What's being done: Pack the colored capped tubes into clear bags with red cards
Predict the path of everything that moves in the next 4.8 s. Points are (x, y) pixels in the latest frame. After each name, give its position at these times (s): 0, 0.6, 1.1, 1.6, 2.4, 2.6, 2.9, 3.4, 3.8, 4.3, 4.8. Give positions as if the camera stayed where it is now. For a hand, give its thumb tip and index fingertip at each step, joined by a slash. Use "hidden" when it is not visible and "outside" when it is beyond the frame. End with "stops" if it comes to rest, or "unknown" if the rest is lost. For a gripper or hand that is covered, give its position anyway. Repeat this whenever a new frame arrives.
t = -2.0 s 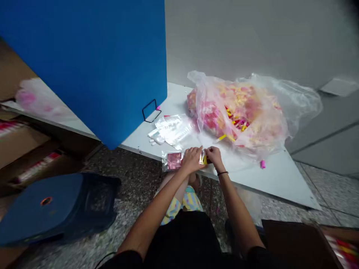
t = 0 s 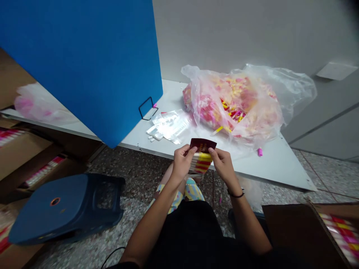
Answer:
clear bag of red and yellow capped tubes: (200, 161) (200, 164) (200, 164) (197, 161) (197, 161) (196, 165) (195, 169) (195, 170) (194, 170) (185, 164) (185, 164)
dark red printed card: (203, 149) (203, 150) (203, 150) (197, 147) (198, 148) (199, 147) (201, 150) (206, 148) (238, 135) (234, 149) (234, 149)
left hand: (197, 148)/(197, 153) (197, 147)/(193, 158) (198, 149)/(198, 151) (194, 148)/(194, 147) (199, 150)/(197, 152) (197, 149)/(195, 147) (194, 150)/(193, 156) (194, 150)/(192, 157) (194, 151)/(193, 157) (182, 145)/(182, 153) (183, 147)/(185, 151)
right hand: (209, 150)/(211, 161) (208, 151)/(219, 165) (206, 149)/(217, 163) (208, 150)/(206, 157) (207, 152)/(201, 159) (211, 150)/(205, 158) (209, 152)/(204, 154) (219, 136)/(219, 144) (276, 118)/(269, 131) unknown

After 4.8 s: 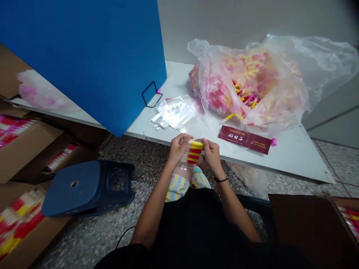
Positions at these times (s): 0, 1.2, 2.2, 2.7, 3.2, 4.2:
clear bag of red and yellow capped tubes: (192, 154) (195, 153) (208, 157) (198, 168) (194, 174) (195, 185)
left hand: (189, 136)/(192, 140) (197, 139)/(195, 143) (200, 158)/(198, 158) (193, 158)/(193, 158) unknown
right hand: (203, 139)/(194, 142) (208, 145)/(202, 150) (220, 165)/(212, 167) (221, 175)/(210, 171) (199, 166)/(196, 163) (202, 171)/(198, 174)

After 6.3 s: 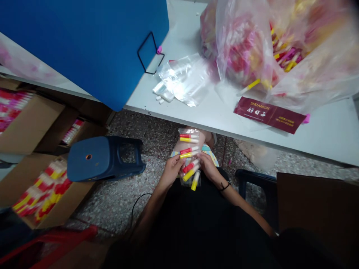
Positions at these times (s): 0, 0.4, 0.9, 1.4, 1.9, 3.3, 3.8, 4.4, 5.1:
clear bag of red and yellow capped tubes: (190, 158) (189, 159) (187, 159) (187, 159) (186, 161) (186, 154) (186, 150) stops
left hand: (187, 159)/(185, 164) (188, 163)/(188, 165) (186, 160)/(185, 166) (183, 157)/(182, 161) (180, 153)/(179, 161) (191, 181)/(180, 158) (188, 171)/(183, 161) (180, 164)/(172, 153) (183, 163)/(180, 158)
right hand: (196, 155)/(193, 157) (195, 156)/(194, 159) (194, 155)/(192, 157) (191, 163)/(189, 164) (193, 181)/(189, 175) (195, 169)/(196, 163) (193, 170)/(192, 167) (189, 172)/(189, 173) (191, 162)/(192, 164)

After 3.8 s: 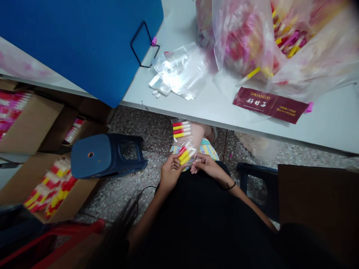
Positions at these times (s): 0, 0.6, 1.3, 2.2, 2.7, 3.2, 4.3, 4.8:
clear bag of red and yellow capped tubes: (184, 144) (184, 142) (184, 141) (189, 143) (188, 143) (186, 141) (188, 156) (187, 154)
left hand: (187, 165)/(182, 155) (178, 158)/(171, 147) (182, 156)/(179, 152) (177, 152)/(175, 152) (174, 149)/(174, 155) (173, 149)/(173, 140) (176, 157)/(175, 148) (173, 148)/(177, 145)
right hand: (192, 163)/(191, 160) (188, 165)/(188, 167) (189, 155)/(191, 157) (201, 140)/(203, 141) (197, 132)/(200, 135) (198, 137)/(196, 135) (192, 150)/(189, 149) (190, 145)/(188, 149)

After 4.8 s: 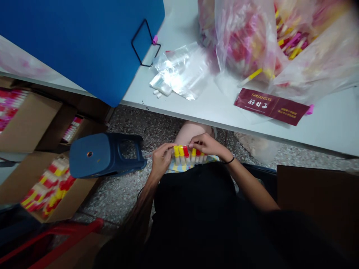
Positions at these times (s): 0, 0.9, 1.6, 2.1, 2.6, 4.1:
clear bag of red and yellow capped tubes: (188, 155) (189, 157) (190, 161) (196, 160) (193, 154) (186, 152)
left hand: (174, 149)/(178, 145) (181, 152)/(177, 156) (185, 158)/(186, 153) (188, 160)/(186, 162) (175, 153)/(171, 148) (182, 162)/(177, 153)
right hand: (191, 146)/(189, 150) (185, 156)/(184, 151) (193, 155)/(190, 152) (206, 146)/(205, 143) (208, 144)/(206, 143) (193, 157)/(198, 159)

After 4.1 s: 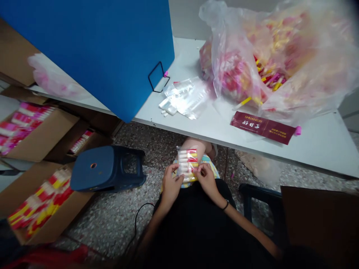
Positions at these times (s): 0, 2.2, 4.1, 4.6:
left hand: (184, 174)/(179, 165) (194, 103)/(197, 104) (202, 122)/(208, 113) (215, 124)/(212, 121)
right hand: (194, 170)/(198, 172) (334, 127)/(326, 121) (251, 86)/(251, 84) (261, 80)/(262, 79)

